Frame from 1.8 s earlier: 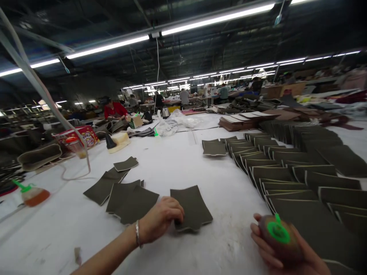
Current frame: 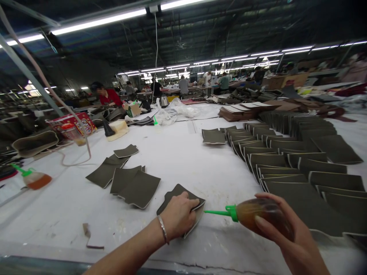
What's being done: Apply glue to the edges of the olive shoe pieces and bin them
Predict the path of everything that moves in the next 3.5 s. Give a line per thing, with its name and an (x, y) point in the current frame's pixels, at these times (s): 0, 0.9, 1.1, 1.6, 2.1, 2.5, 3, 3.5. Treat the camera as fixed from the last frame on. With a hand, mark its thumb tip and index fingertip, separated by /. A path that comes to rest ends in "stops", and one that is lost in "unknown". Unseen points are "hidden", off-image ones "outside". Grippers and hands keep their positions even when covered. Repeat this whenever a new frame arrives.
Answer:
amber glue bottle with green nozzle: hidden (242, 214) (243, 209) (241, 217) (241, 218) (234, 233) (238, 228) (236, 232)
left hand: (192, 210)/(198, 211) (196, 213)/(203, 209) (195, 213)/(203, 208) (195, 215)/(203, 206) (194, 215)/(202, 202) stops

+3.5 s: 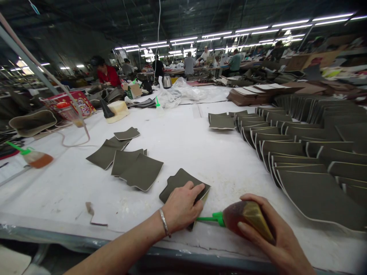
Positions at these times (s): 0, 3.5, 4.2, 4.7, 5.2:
amber glue bottle with green nozzle: (246, 221) hidden (261, 205) (235, 201) (226, 198)
olive shoe piece: (185, 194) (226, 132) stops
olive shoe piece: (143, 172) (169, 206) (167, 200) (165, 199) (164, 197)
left hand: (200, 199)/(206, 186) (187, 228)/(195, 225) (185, 215)/(184, 196) (177, 200)/(186, 192) (180, 202)/(188, 194)

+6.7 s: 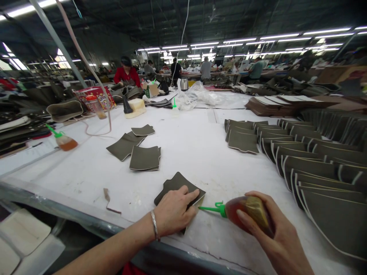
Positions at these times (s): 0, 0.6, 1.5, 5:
amber glue bottle with green nozzle: (248, 214) (242, 229) (250, 215) hidden
olive shoe piece: (179, 197) (180, 198) (180, 197) (245, 141)
olive shoe piece: (144, 158) (144, 158) (144, 158) (194, 180)
left hand: (193, 206)/(201, 193) (193, 206)/(200, 191) (193, 205)/(202, 192) (199, 195)/(195, 179)
right hand: (240, 212)/(245, 200) (235, 224)/(239, 209) (243, 212)/(249, 200) unknown

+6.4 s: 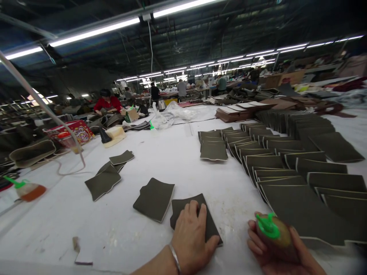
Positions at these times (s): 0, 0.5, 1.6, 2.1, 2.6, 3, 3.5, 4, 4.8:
amber glue bottle with green nozzle: (277, 238) (267, 232) (247, 217) (236, 214) (238, 208) (238, 210) (234, 225) (235, 235) (237, 230)
olive shoe piece: (195, 223) (182, 219) (179, 208) (179, 208) (179, 208) (179, 208) (179, 210) stops
left hand: (218, 240)/(207, 208) (198, 227)/(195, 212) (192, 218)/(201, 212) (192, 219)/(200, 212) (193, 219)/(201, 213) (192, 218)/(200, 212) (193, 218)/(201, 208) stops
right hand: (286, 226)/(265, 219) (272, 227)/(261, 216) (237, 217)/(245, 199) (226, 215)/(231, 197) (229, 207)/(236, 193) (229, 208)/(235, 196) (226, 218)/(230, 205) (228, 227)/(230, 209) (231, 227)/(232, 210)

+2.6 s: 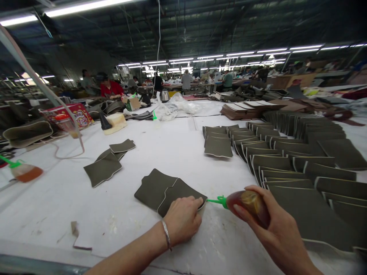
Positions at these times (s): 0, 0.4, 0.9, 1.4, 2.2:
amber glue bottle with green nozzle: (248, 207) (247, 209) (243, 224) (242, 234) (245, 229)
right hand: (238, 206)/(246, 192) (239, 207)/(244, 195) (236, 216)/(239, 203) (236, 226)/(238, 208) (240, 226)/(240, 209)

